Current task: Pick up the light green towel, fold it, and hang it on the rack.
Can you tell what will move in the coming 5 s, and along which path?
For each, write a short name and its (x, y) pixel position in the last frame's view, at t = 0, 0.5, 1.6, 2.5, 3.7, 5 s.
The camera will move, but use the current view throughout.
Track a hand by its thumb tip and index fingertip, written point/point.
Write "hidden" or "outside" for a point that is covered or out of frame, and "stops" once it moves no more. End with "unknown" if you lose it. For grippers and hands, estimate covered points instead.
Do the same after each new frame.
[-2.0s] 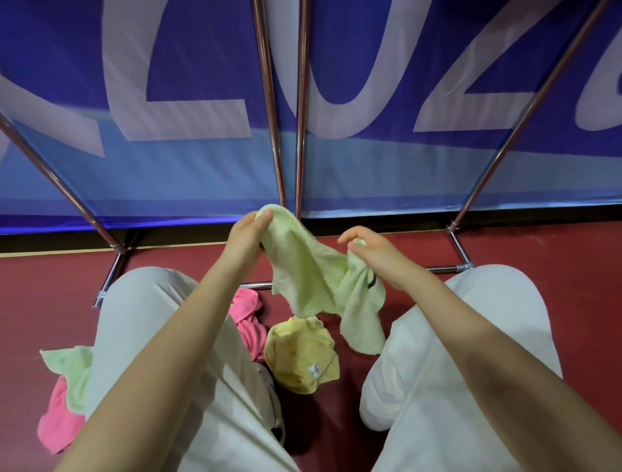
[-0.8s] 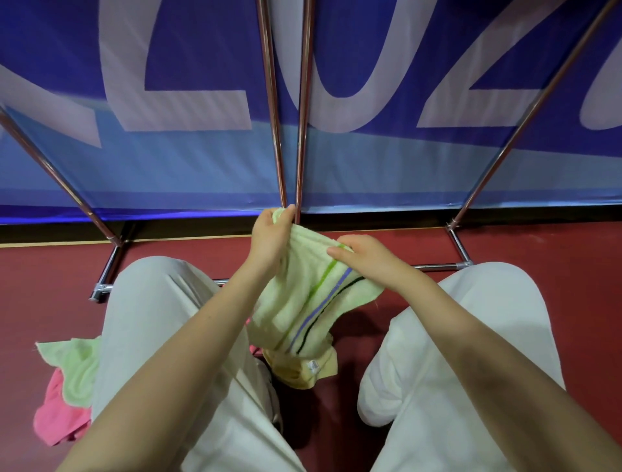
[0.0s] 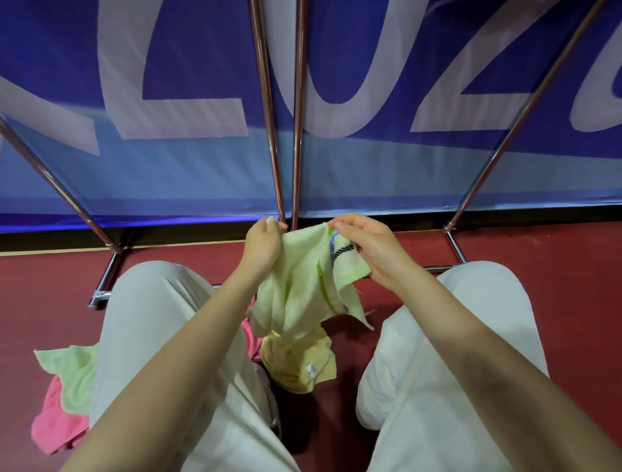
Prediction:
light green striped towel: (306, 277) (309, 262) (329, 264) (345, 260) (268, 258) (319, 254)
left hand: (270, 221)/(287, 229) (292, 216)/(295, 230) (318, 206)/(329, 207) (343, 216)/(354, 208) (214, 179)/(220, 171) (229, 212)/(234, 207)
right hand: (334, 227)/(328, 226) (326, 233)/(318, 227) (339, 213)/(337, 218) (356, 207)/(352, 213) (331, 273)/(337, 263) (386, 217)/(385, 216)

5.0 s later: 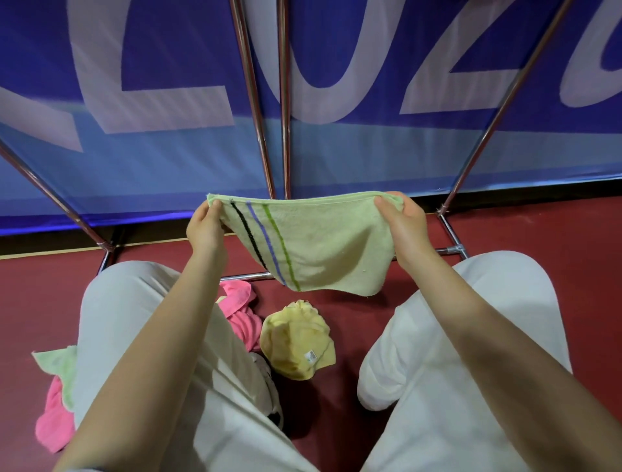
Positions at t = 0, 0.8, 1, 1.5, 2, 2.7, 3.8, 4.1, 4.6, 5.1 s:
light green striped towel: (311, 241) (310, 249) (305, 241) (308, 247) (313, 260) (310, 246) (310, 247) (300, 242) (304, 254) (302, 248)
left hand: (218, 203)/(222, 198) (206, 193)/(210, 196) (201, 192)/(207, 193) (208, 192)/(217, 196) (262, 207)/(264, 210) (299, 199)/(310, 200) (302, 191)/(314, 196) (271, 186)/(280, 192) (285, 188)/(288, 204) (277, 189)/(286, 192)
right hand: (376, 200)/(376, 200) (375, 193)/(380, 197) (371, 194)/(375, 196) (386, 191)/(380, 191) (368, 216)/(363, 209) (329, 201)/(320, 197) (322, 219)/(331, 225) (324, 234)/(337, 241) (335, 217)/(342, 196) (341, 213)/(343, 210)

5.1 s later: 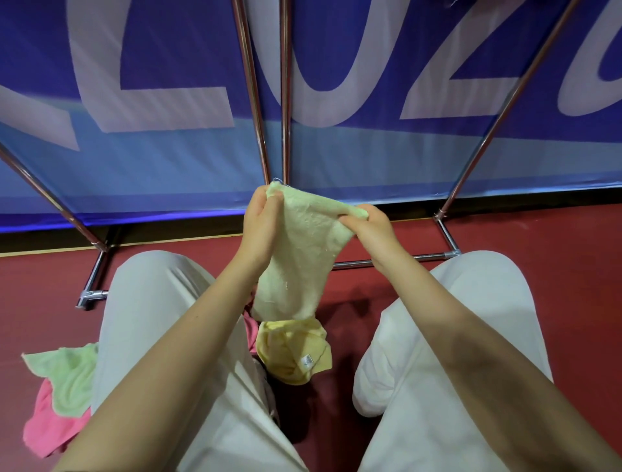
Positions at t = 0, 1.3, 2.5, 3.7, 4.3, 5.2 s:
light green striped towel: (301, 253) (325, 256) (347, 259) (272, 221) (291, 94) outside
left hand: (277, 193)/(287, 196) (307, 207)/(320, 207) (343, 196)/(349, 197) (209, 164)/(216, 172) outside/(265, 4) outside
right hand: (341, 218)/(344, 215) (332, 195)/(331, 209) (349, 194)/(343, 213) (301, 245)/(299, 235) (313, 139)/(310, 140) outside

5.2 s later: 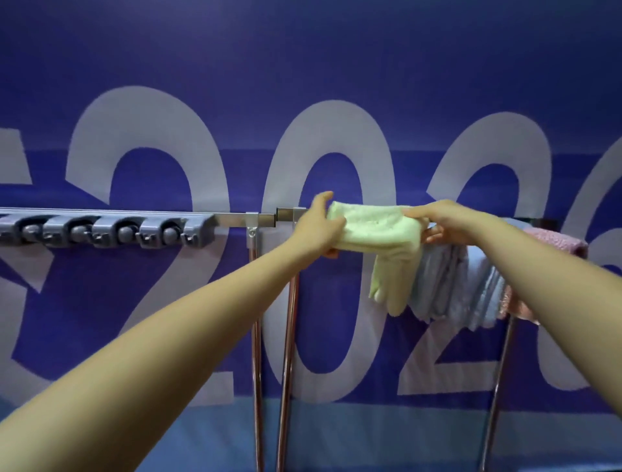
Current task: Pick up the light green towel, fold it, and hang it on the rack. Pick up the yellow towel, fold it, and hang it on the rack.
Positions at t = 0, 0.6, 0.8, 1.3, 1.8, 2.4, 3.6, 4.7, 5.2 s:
light green striped towel: (387, 241) (388, 263) (383, 263) (379, 266) (382, 268) (385, 284) stops
left hand: (337, 218)/(332, 192) (349, 266)/(353, 247) (356, 273)/(356, 264) (366, 289)/(374, 285) (385, 258)/(402, 269) (342, 330)/(363, 349) outside outside outside
right hand: (401, 216)/(400, 225) (385, 218)/(394, 226) (377, 224)/(388, 226) (389, 223)/(394, 231) (406, 229)/(395, 225) (401, 325)/(399, 344) outside outside outside

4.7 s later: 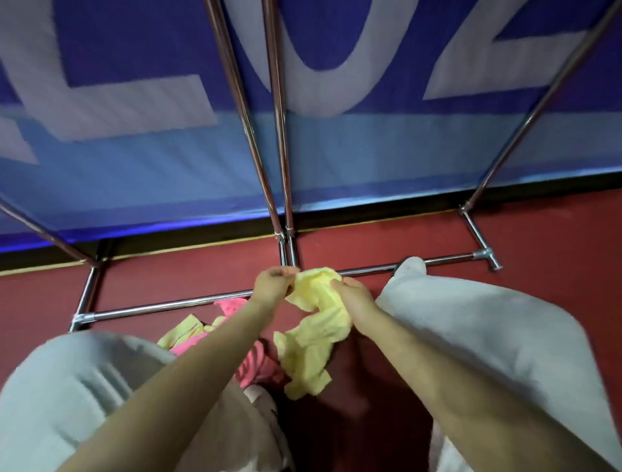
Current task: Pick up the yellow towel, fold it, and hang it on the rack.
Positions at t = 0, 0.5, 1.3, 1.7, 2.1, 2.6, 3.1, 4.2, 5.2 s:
yellow towel: (313, 329) (349, 356) (294, 359) (332, 390) (336, 387) (308, 390) (298, 381) (306, 395) (281, 393)
left hand: (292, 281)/(299, 275) (306, 320)/(314, 318) (197, 257)/(203, 277) (289, 306)/(299, 308) (321, 336)/(331, 330) (249, 309)/(261, 316) (225, 299)/(236, 305) (264, 312)/(288, 305) (231, 317)/(242, 324)
right hand: (331, 282)/(328, 286) (363, 287)/(352, 281) (338, 348)/(338, 362) (331, 316)/(321, 311) (351, 311)/(327, 315) (312, 350)/(315, 354) (335, 362)/(355, 381) (289, 325)/(280, 316) (303, 368)/(308, 383)

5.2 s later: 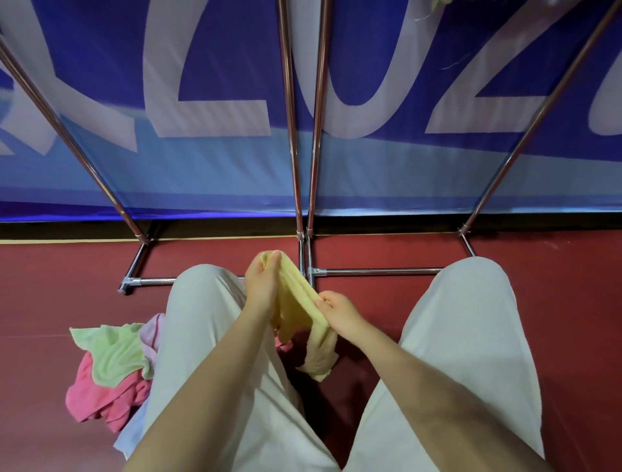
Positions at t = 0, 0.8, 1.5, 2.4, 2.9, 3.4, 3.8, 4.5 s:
yellow towel: (301, 311) (315, 309) (325, 310) (321, 317) (301, 310) (322, 317) (317, 314) (322, 302)
left hand: (274, 250)/(281, 256) (244, 264)/(256, 264) (307, 255)/(311, 273) (304, 276)/(299, 290) (252, 266)/(265, 279) (253, 264)/(257, 287) (256, 271)/(267, 280) (305, 257)/(316, 257)
right hand: (317, 301)/(320, 311) (350, 272)/(342, 275) (332, 259)/(326, 264) (346, 289)/(340, 291) (350, 286)/(340, 287) (384, 269)/(383, 289) (386, 272)/(377, 264) (336, 271)/(328, 272)

